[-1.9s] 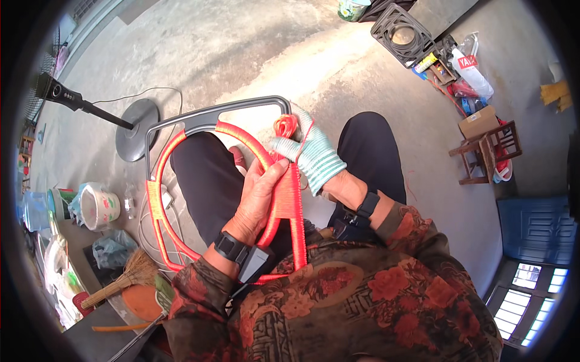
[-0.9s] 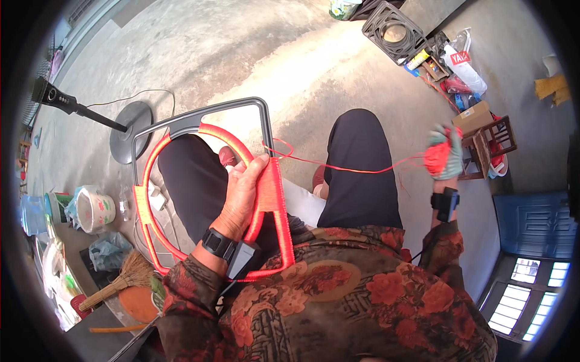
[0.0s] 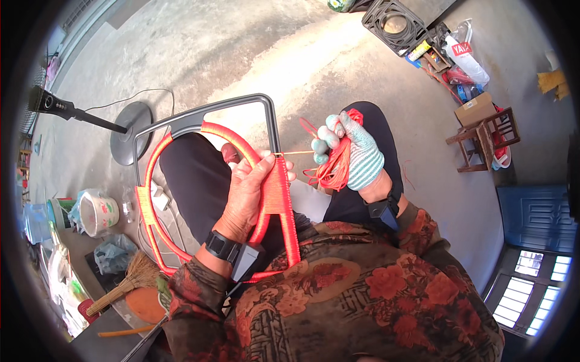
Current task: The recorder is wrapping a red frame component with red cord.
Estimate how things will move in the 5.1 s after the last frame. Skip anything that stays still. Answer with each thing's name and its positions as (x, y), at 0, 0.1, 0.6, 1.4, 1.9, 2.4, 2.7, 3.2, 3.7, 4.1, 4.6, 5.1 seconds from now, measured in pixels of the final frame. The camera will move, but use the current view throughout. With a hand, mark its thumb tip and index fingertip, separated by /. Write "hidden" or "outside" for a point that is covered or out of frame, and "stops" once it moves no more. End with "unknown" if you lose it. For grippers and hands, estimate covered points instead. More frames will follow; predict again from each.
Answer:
bundle of red cord: (338, 163) (341, 162) (341, 104) (255, 120) (450, 165) (327, 159) (342, 163) (360, 140) (265, 146) (261, 131) (410, 147) (321, 167)
left hand: (268, 157)/(272, 155) (269, 155)/(270, 156) (273, 160)/(273, 156) (277, 156)/(289, 154) (266, 157)/(272, 153) (270, 159)/(272, 153) (272, 158)/(272, 154) (270, 155)/(273, 157) (271, 157)/(266, 150) (269, 157)/(271, 149) (268, 156)/(276, 164) (271, 155)/(272, 159)
right hand: (346, 113)/(342, 135) (346, 115)/(345, 138) (333, 118)/(343, 96) (279, 149)/(281, 156) (459, 124)/(456, 139) (308, 133)/(300, 138) (317, 153)/(319, 168) (346, 115)/(340, 120) (286, 128)/(266, 144) (258, 148)/(270, 112) (420, 129)/(416, 129) (297, 145)/(287, 138)

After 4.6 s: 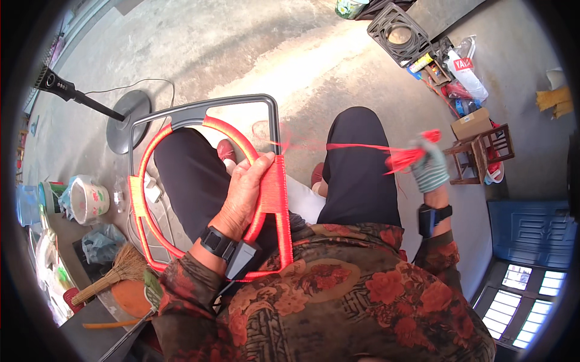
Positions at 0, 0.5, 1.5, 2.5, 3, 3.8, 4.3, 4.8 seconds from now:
bundle of red cord: (408, 156) (321, 170) (339, 136) (367, 116) (383, 156) (340, 152) (301, 196) (269, 132)
left hand: (269, 155)/(276, 164) (273, 153)/(273, 158) (276, 157)/(279, 157) (275, 155)/(277, 159) (272, 156)/(274, 153) (274, 151)/(278, 155) (279, 158)/(268, 147) (273, 154)/(275, 150)
right hand: (419, 139)/(415, 139) (300, 146)/(290, 138) (327, 130)/(338, 114) (423, 116)/(405, 106) (382, 123)/(370, 114) (321, 127)/(318, 135) (284, 164)/(283, 174) (269, 147)/(283, 110)

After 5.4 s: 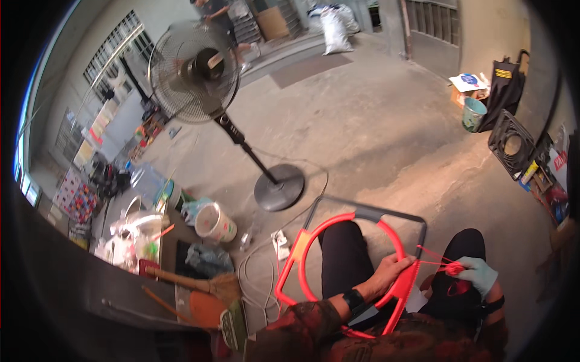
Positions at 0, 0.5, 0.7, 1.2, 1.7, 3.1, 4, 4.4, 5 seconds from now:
black frame with red-wrapped ring: (352, 267) (354, 267) (353, 262) (362, 262) stops
bundle of red cord: (456, 273) (512, 263) (504, 253) (435, 277) (430, 265) (437, 228) (417, 223) (430, 244) (470, 246)
left hand: (412, 256)/(414, 262) (416, 261)/(418, 263) (403, 253)/(406, 257) (407, 254)/(408, 253) (411, 258)/(413, 260) (403, 250)/(407, 246) (405, 256)/(407, 253) (410, 259)/(411, 258) (412, 259)/(411, 259)
right hand: (458, 277)/(454, 270) (516, 249)/(508, 246) (514, 236)/(509, 233) (423, 269)/(419, 272) (419, 253)/(417, 262) (417, 251)/(417, 245) (405, 246)/(405, 244) (438, 245)/(434, 237) (498, 224)/(490, 223)

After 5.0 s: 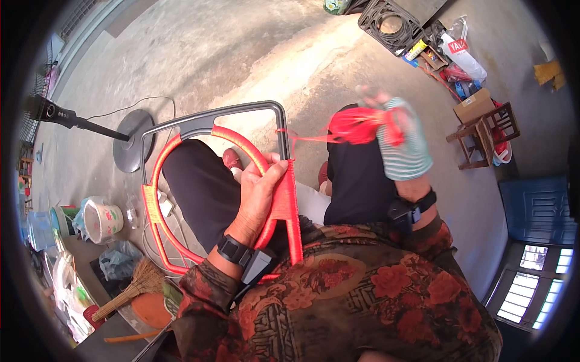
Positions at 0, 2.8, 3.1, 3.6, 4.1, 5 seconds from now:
bundle of red cord: (362, 126) (275, 142) (336, 155) (364, 157) (315, 162) (285, 115)
left hand: (283, 162)/(282, 161) (282, 163)/(279, 150) (273, 154)/(274, 151) (279, 160)/(280, 157) (277, 161)/(280, 159) (280, 158)/(273, 148)
right hand: (398, 93)/(385, 92) (272, 164)/(274, 138) (346, 150)/(348, 139) (350, 130)/(341, 124) (320, 124)/(319, 140) (278, 149)/(269, 141)

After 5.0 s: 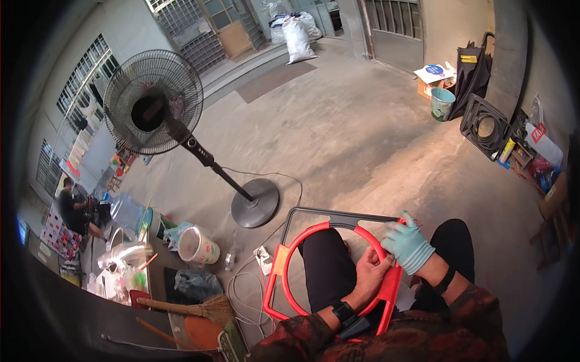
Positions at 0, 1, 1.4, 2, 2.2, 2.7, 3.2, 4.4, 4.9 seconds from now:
bundle of red cord: (401, 224) (464, 255) (428, 260) (434, 261) (416, 266) (439, 258) (476, 251) (402, 279) (402, 280)
left hand: (390, 254)/(387, 246) (390, 254)/(387, 249) (390, 256)/(387, 247) (391, 255)/(389, 251) (391, 253)/(388, 251) (389, 250)/(385, 251) (394, 253)/(397, 256) (379, 250)/(391, 259) unknown
right hand: (392, 248)/(386, 240) (470, 218)/(457, 226) (412, 257)/(408, 255) (420, 249)/(416, 249) (401, 252)/(401, 256) (431, 236)/(425, 244) (487, 234)/(479, 231) (386, 252)/(382, 258) (387, 251)/(381, 258)

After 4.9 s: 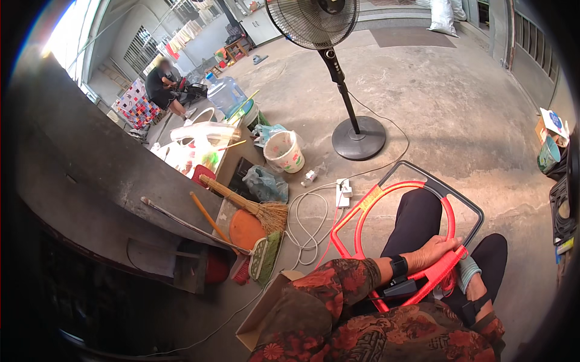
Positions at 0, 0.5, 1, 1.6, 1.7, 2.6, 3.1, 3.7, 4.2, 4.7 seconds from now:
black frame with red-wrapped ring: (405, 234) (405, 235) (404, 234) (405, 234) (405, 235) (404, 234) (403, 234) (404, 235) (405, 238) (419, 233)
right hand: (455, 247)/(446, 250) (455, 248)/(447, 251) (455, 249)/(448, 252) (455, 251)/(449, 252) (454, 250)/(449, 252) (455, 250)/(450, 252) (454, 250)/(449, 251) (455, 252)/(449, 252) (457, 254)/(452, 255) (442, 260)/(436, 257)

